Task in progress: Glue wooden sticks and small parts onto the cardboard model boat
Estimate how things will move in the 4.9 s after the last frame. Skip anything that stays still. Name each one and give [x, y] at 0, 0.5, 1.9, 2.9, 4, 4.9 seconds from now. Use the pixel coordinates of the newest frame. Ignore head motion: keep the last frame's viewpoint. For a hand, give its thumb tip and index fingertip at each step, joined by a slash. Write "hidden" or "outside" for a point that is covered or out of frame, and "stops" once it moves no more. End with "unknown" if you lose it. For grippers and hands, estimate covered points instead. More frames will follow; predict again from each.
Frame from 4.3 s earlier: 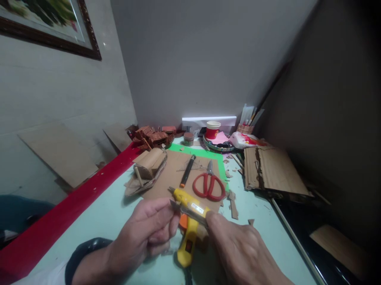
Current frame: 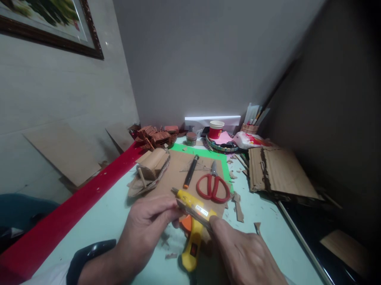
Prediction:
left hand: [179, 205]/[183, 227] [179, 207]/[180, 229] [177, 207]/[169, 235] [177, 201]/[174, 225] [179, 201]/[176, 226] [178, 202]/[176, 231]
right hand: [223, 238]/[206, 236] [220, 237]/[208, 241] [221, 244]/[208, 248] [227, 241]/[211, 244] [228, 238]/[209, 233] [228, 239]/[212, 240]

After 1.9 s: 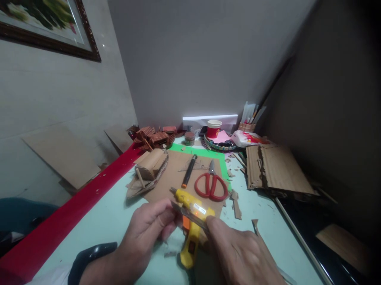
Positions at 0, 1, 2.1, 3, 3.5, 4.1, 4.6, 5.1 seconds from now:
left hand: [175, 205]/[167, 233] [175, 200]/[172, 223] [176, 199]/[174, 224] [175, 200]/[174, 228] [176, 205]/[175, 234] [177, 200]/[174, 227] [182, 202]/[174, 225] [180, 206]/[174, 227]
right hand: [219, 241]/[206, 245] [224, 238]/[208, 242] [224, 234]/[206, 230] [225, 236]/[209, 237] [218, 236]/[204, 235] [222, 235]/[209, 241] [224, 232]/[208, 233] [217, 237]/[199, 220]

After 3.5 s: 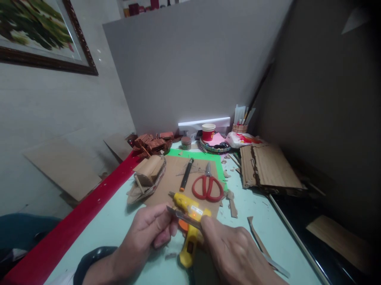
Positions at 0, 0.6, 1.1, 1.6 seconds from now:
flat metal file: [190, 222] [192, 217] [193, 213] [191, 216]
left hand: [171, 207]/[172, 234] [172, 202]/[171, 228] stops
right hand: [212, 233]/[199, 234] [215, 232]/[204, 239] [217, 230]/[204, 231] [212, 235]/[195, 220]

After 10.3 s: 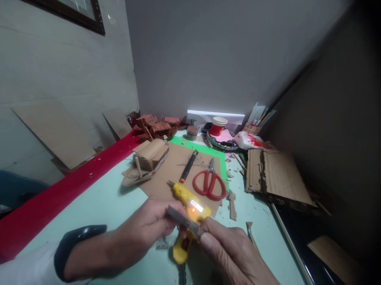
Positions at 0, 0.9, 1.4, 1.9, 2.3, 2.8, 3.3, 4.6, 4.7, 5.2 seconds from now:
flat metal file: [189, 224] [203, 212] [194, 227] [195, 228] [208, 206] [213, 207] [220, 201] [227, 204] [223, 205] [217, 202]
thin wooden stick: hidden [177, 210] [173, 209] [168, 207] [164, 206] [169, 207] [172, 204] [189, 222] [189, 224] [185, 223]
left hand: [182, 221]/[186, 238] [183, 204]/[182, 216] [188, 212]/[188, 233] [188, 218]/[186, 238] [176, 197]/[173, 216] [178, 190]/[182, 202] [168, 179]/[169, 181] [188, 224]/[191, 242] [189, 225]/[190, 245] [184, 223]/[183, 243]
right hand: [202, 232]/[196, 255] [212, 222]/[208, 253] [208, 238]/[196, 260] outside/[193, 258] [222, 212]/[215, 238] [223, 217]/[217, 242] [211, 212]/[217, 229] [199, 221]/[200, 233] [199, 224]/[201, 235] [202, 223]/[203, 234]

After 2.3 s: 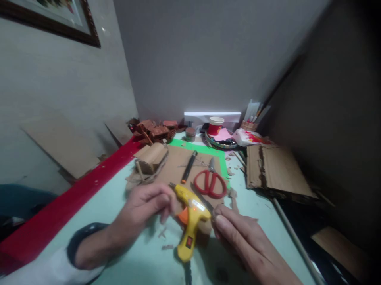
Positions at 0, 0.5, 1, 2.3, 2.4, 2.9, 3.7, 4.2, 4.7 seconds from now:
flat metal file: [206, 204] [211, 204] [217, 199] [223, 201] [220, 202] [214, 200] [185, 231] [219, 187] [195, 207]
thin wooden stick: [164, 207] [169, 208] [172, 205] [189, 221] [189, 223] [186, 223] [194, 228] [180, 226] [181, 224]
left hand: [174, 197]/[173, 216] [177, 191]/[181, 202] [166, 182]/[167, 184] [189, 223]/[193, 241] [189, 225]/[192, 244] [185, 222]/[185, 242] [201, 233]/[196, 254] [192, 211]/[195, 242] [193, 213]/[191, 236]
right hand: [218, 208]/[214, 234] [219, 213]/[217, 239] [208, 209]/[217, 226] [198, 219]/[199, 230] [198, 222]/[200, 232] [200, 221]/[202, 231] [216, 228]/[209, 235] [212, 211]/[212, 208] [205, 218]/[200, 244]

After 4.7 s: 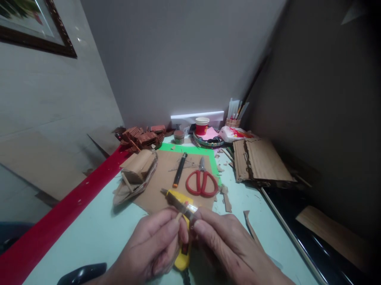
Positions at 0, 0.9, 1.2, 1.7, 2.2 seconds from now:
flat metal file: [186, 210] [200, 190] [186, 215] [193, 206] [233, 179]
thin wooden stick: [172, 230] [168, 220] [168, 232] [173, 222] [157, 210]
left hand: [184, 216]/[184, 240] [177, 208]/[179, 236] [179, 214]/[177, 244] [177, 212]/[175, 241] [158, 200]/[156, 234]
right hand: [195, 220]/[194, 247] [203, 200]/[221, 236] [197, 223]/[206, 263] [203, 212]/[211, 246] [209, 196]/[216, 220]

